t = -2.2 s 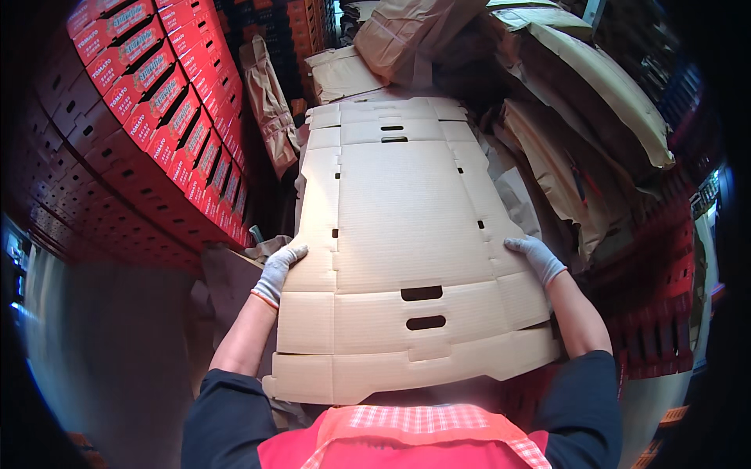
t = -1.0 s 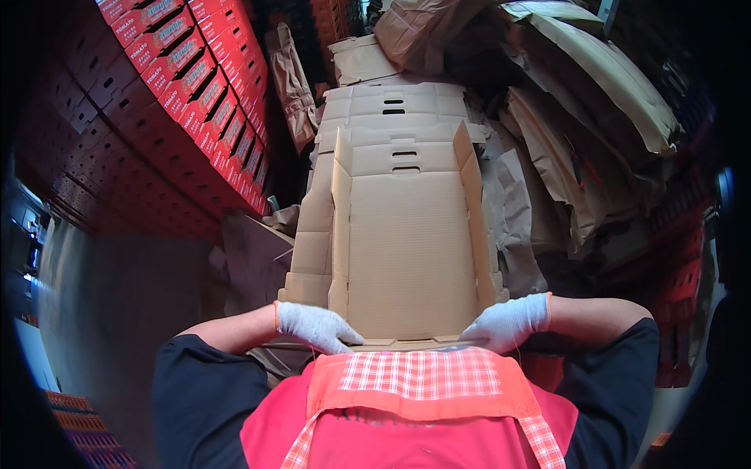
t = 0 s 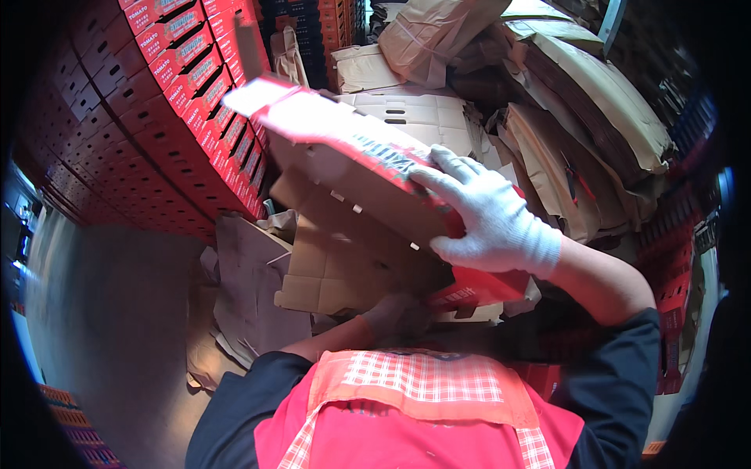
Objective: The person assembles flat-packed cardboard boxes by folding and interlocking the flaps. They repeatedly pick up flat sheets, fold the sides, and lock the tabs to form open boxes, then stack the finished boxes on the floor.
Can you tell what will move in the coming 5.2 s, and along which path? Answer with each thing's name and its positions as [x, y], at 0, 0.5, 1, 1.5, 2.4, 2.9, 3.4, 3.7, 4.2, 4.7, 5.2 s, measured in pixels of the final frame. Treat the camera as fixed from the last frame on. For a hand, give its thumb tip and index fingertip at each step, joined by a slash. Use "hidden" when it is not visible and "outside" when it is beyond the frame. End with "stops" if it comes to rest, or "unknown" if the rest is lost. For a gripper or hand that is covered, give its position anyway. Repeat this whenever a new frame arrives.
red cardboard tomato box: [375, 193] [355, 202] [355, 200] [384, 181] [451, 147] [440, 153] [374, 162] [404, 229] [412, 230] [412, 216] [444, 168]
left hand: [420, 292]/[425, 293] [463, 242]/[434, 164] [464, 235]/[437, 161] [348, 261]/[355, 223] [524, 263]/[475, 168] [505, 275]/[462, 188] [413, 315]/[432, 282] [312, 267]/[338, 248] [349, 320]/[358, 298] [340, 247]/[335, 222] [409, 274]/[424, 272]
right hand: [448, 211]/[431, 156] [473, 143]/[480, 127] [437, 142]/[447, 148] [449, 152]/[445, 106] [485, 210]/[500, 182] [417, 144]/[416, 130] [446, 183]/[447, 179] [480, 283]/[459, 264] [474, 301]/[475, 278] [471, 251]/[477, 226] [516, 185]/[491, 128]

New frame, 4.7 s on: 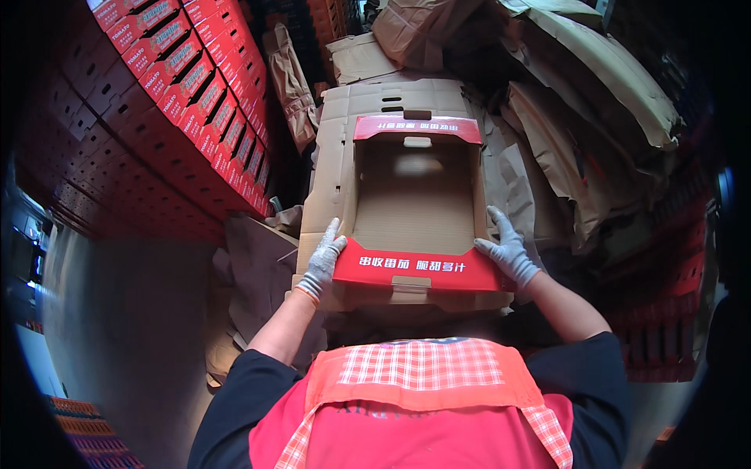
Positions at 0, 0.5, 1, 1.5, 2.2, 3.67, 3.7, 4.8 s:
red cardboard tomato box: [415, 205] [435, 157] [354, 202] [347, 201] [401, 164] [302, 200] [303, 199] [627, 403]
left hand: [344, 242]/[338, 217] [415, 265]/[431, 262] [473, 237]/[432, 153] [477, 237]/[438, 165] [350, 351]/[298, 255] [350, 270]/[329, 230] [328, 272]/[306, 235] [525, 410]/[541, 409]
right hand: [478, 239]/[483, 212] [516, 169]/[486, 109] [440, 120]/[453, 98] [448, 135]/[466, 137] [488, 134]/[480, 128] [362, 203]/[354, 166] [366, 235]/[358, 182] [558, 422]/[593, 412]

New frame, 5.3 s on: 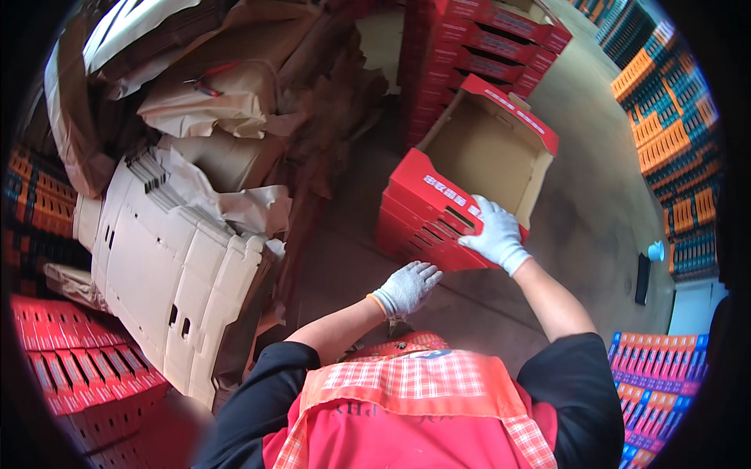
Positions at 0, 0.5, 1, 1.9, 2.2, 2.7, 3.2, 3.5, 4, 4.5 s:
red cardboard tomato box: [479, 164] [364, 203] [364, 203] [364, 203] [364, 203] [364, 203] [364, 203] hidden hidden hidden
red cardboard tomato box: [153, 276] [153, 276] [145, 270] [130, 304] [128, 301] [152, 330] [144, 292] [98, 281] [109, 367] [114, 358]
left hand: [426, 292]/[437, 272] [268, 312]/[243, 293] [152, 344]/[157, 336] [165, 378]/[147, 367] [166, 356]/[161, 349] [226, 399]/[230, 388] [178, 358]/[172, 346] [206, 317]/[211, 302] [146, 321]/[94, 308] [124, 308]/[95, 296]
right hand: [460, 242]/[473, 198] [385, 264]/[383, 236] [194, 226]/[206, 188] [176, 248]/[151, 251] [191, 264]/[183, 258] [254, 307]/[251, 305] [181, 230]/[175, 221] [92, 265]/[65, 248] [81, 295]/[71, 276] [81, 269]/[89, 249]

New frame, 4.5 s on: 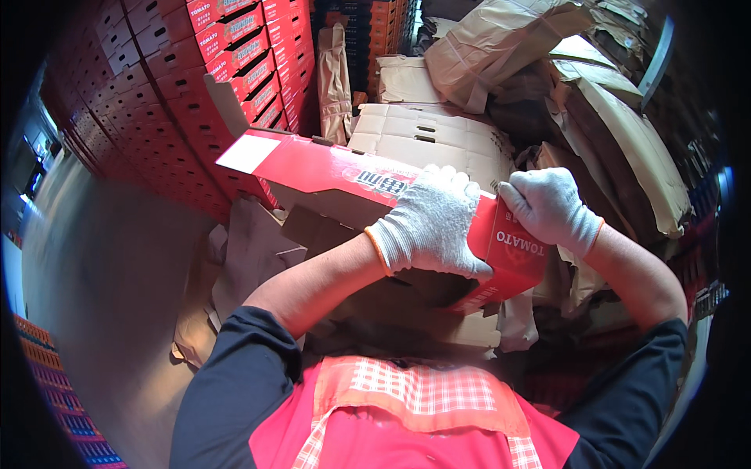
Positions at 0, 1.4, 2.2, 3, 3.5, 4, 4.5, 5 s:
red cardboard tomato box: [381, 217] [482, 176] [453, 171] [415, 253] [429, 255] [421, 226] [470, 189] [381, 239]
left hand: [485, 270]/[468, 204] [523, 293]/[528, 212] [491, 294]/[447, 204] [317, 298]/[354, 286] [346, 346]/[365, 314] [347, 246]/[343, 225] [396, 274]/[407, 268] [463, 320]/[460, 224]
right hand: [501, 187]/[518, 198] [546, 203]/[543, 180] [451, 118]/[452, 105] [480, 331]/[456, 314] [471, 331]/[468, 297] [470, 271]/[488, 241] [536, 210]/[525, 169] [463, 169]/[481, 144]

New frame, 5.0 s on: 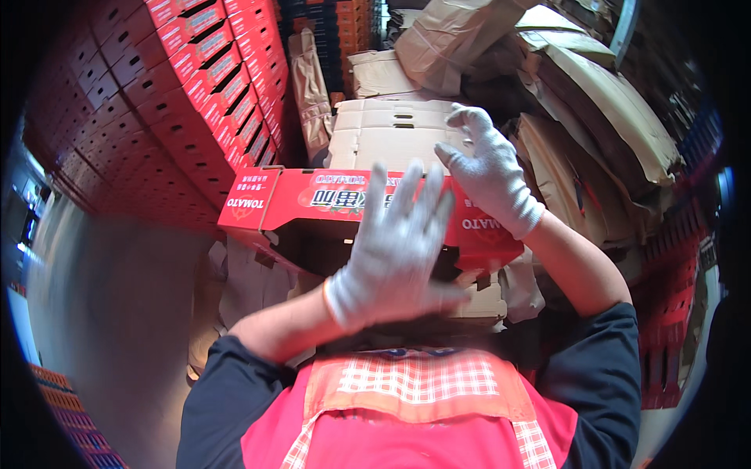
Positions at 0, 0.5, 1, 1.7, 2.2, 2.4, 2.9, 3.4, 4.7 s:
red cardboard tomato box: [370, 223] [373, 211] [373, 215] [466, 178] [468, 177] [463, 175] [380, 183] [444, 229] [604, 413]
left hand: [462, 290]/[442, 196] [469, 241]/[436, 178] [394, 157]/[384, 114] [486, 290]/[499, 219] [522, 289]/[480, 190] [524, 304]/[513, 224] [337, 268]/[318, 229] [324, 293]/[343, 268] [436, 346]/[459, 323]
right hand: [439, 144]/[452, 118] [467, 162]/[487, 166] [419, 218]/[397, 170] [499, 203]/[492, 203] [483, 221]/[498, 214] [459, 215]/[462, 207] [384, 241]/[383, 201] [434, 306]/[444, 266] [561, 414]/[579, 405]

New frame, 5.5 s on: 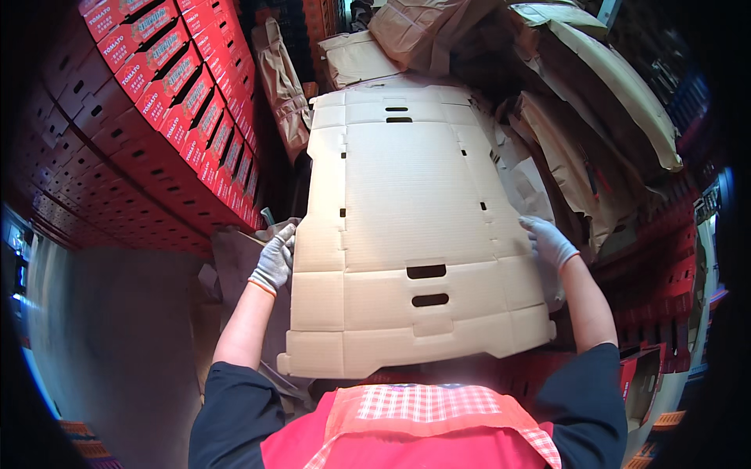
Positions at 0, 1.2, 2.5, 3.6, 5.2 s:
red cardboard tomato box: [411, 199] [451, 282] [465, 278] [385, 281] [621, 237]
left hand: [291, 226]/[305, 229] [391, 384]/[390, 360] [458, 311]/[456, 300] [527, 263]/[491, 201] [574, 284]/[583, 217]
right hand: [517, 220]/[515, 220] [501, 366]/[484, 342] [502, 235]/[488, 179] [508, 165]/[529, 168] [551, 238]/[556, 196]

